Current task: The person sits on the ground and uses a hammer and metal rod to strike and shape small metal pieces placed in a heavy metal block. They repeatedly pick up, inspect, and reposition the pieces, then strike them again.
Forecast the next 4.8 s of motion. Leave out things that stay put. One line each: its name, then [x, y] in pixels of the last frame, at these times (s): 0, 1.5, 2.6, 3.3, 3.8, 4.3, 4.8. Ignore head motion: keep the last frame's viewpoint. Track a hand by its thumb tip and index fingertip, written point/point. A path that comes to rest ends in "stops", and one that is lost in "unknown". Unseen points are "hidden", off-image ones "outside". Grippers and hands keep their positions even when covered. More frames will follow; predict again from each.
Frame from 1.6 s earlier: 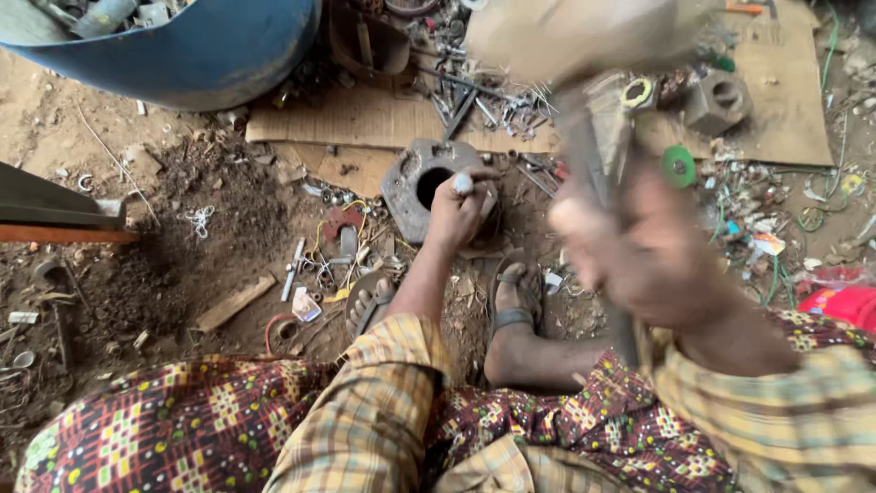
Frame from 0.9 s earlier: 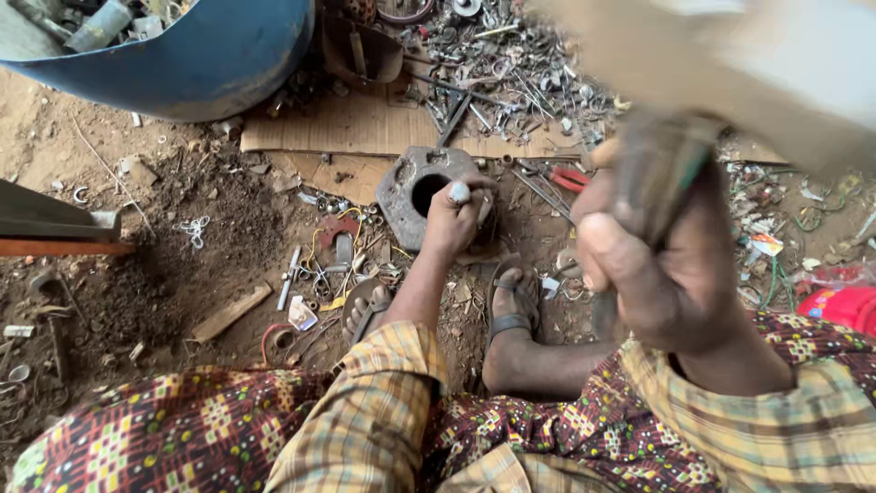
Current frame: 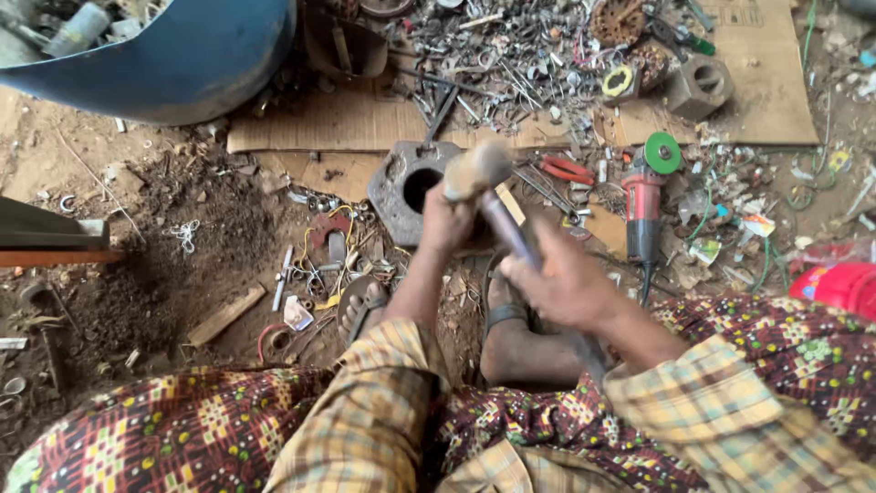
steel-handled hammer: [504, 222] [588, 188] [477, 256] stops
red metal chisel rod: [453, 196] [427, 187] [366, 191] [390, 174] [399, 197] stops
small metal scrap part: hidden hidden [456, 226] [462, 183] [533, 129] [645, 145] [672, 154]
left hand: [470, 192]/[479, 181] [445, 174]/[453, 160] [348, 160]/[345, 161] [398, 165]/[375, 169] [525, 144]/[525, 114] [625, 172]/[644, 113] [639, 165]/[673, 123]
right hand: [507, 256]/[511, 217] [558, 216]/[570, 193] [458, 224]/[460, 204] [469, 181]/[469, 176] [547, 123]/[552, 112] [661, 147]/[668, 127] [696, 161]/[696, 142]

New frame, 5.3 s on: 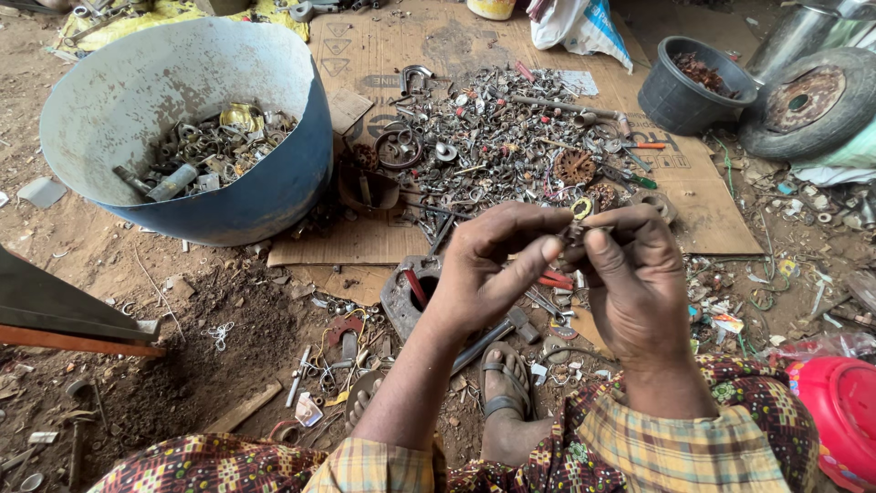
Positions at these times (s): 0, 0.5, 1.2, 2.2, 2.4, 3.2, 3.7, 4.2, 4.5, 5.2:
small metal scrap part: [574, 236] [586, 244] [570, 239] [251, 313] [260, 304] [299, 305] [309, 279] [328, 312] [340, 324] [337, 308]
left hand: [558, 246]/[565, 217] [576, 252]/[577, 227] [564, 234]/[564, 217] [233, 321]/[224, 302] [238, 309]/[228, 295] [291, 321]/[282, 295] [297, 305]/[279, 280] [315, 336]/[308, 305] [317, 338]/[309, 321] [325, 331]/[317, 308]
right hand: [594, 240]/[595, 229] [599, 243]/[608, 237] [586, 251]/[592, 235] [447, 318]/[447, 314] [423, 340]/[428, 323] [347, 224]/[346, 189] [340, 285]/[316, 274] [348, 319]/[348, 312] [363, 313]/[361, 328] [346, 310]/[358, 307]

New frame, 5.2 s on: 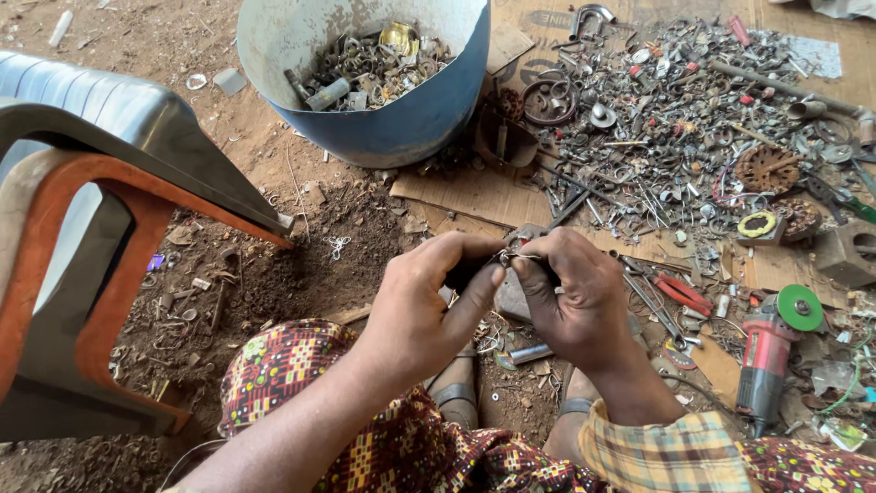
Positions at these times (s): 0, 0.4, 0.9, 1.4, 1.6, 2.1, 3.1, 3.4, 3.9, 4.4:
small metal scrap part: [509, 256] [518, 260] [531, 266] [535, 259] [531, 265] [528, 267] [534, 296] [536, 311] [538, 320] [528, 298]
left hand: [495, 274]/[493, 250] [533, 312]/[529, 296] [522, 281]/[524, 248] [518, 289]/[510, 257] [518, 298]/[514, 266] [516, 292]/[512, 271] [512, 313]/[507, 290] [514, 323]/[507, 305] [520, 324]/[512, 315] [531, 325]/[516, 296]
right hand: [513, 260]/[525, 261] [518, 246]/[531, 245] [538, 267]/[547, 256] [540, 291]/[551, 264] [536, 294]/[542, 280] [541, 285]/[542, 276] [562, 352]/[568, 251] [534, 345]/[535, 273] [537, 350]/[543, 290] [518, 329]/[543, 276]

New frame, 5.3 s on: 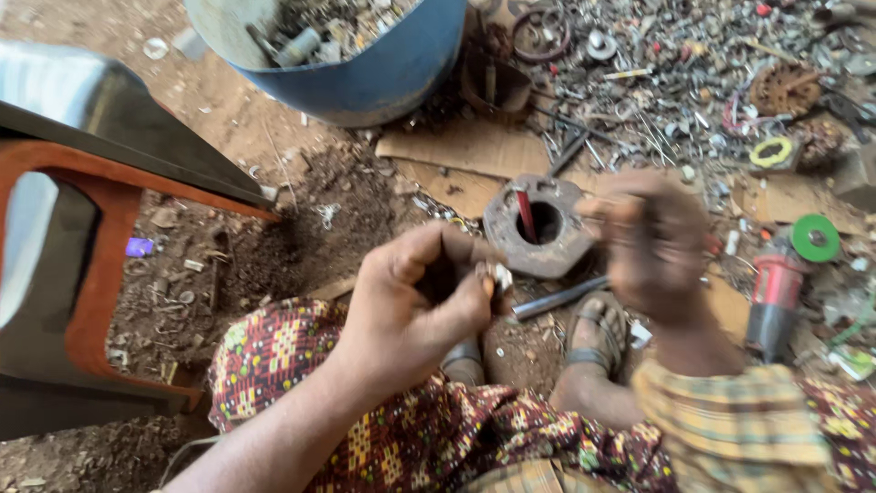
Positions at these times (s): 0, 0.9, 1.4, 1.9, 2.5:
left hand: [486, 284]/[496, 270] [495, 246]/[478, 182] [495, 302]/[474, 233] [415, 219]/[393, 177] [455, 198]/[425, 151]
right hand: [609, 202]/[585, 217] [557, 141]/[544, 147] outside [592, 319]/[590, 309] [568, 327]/[574, 326]

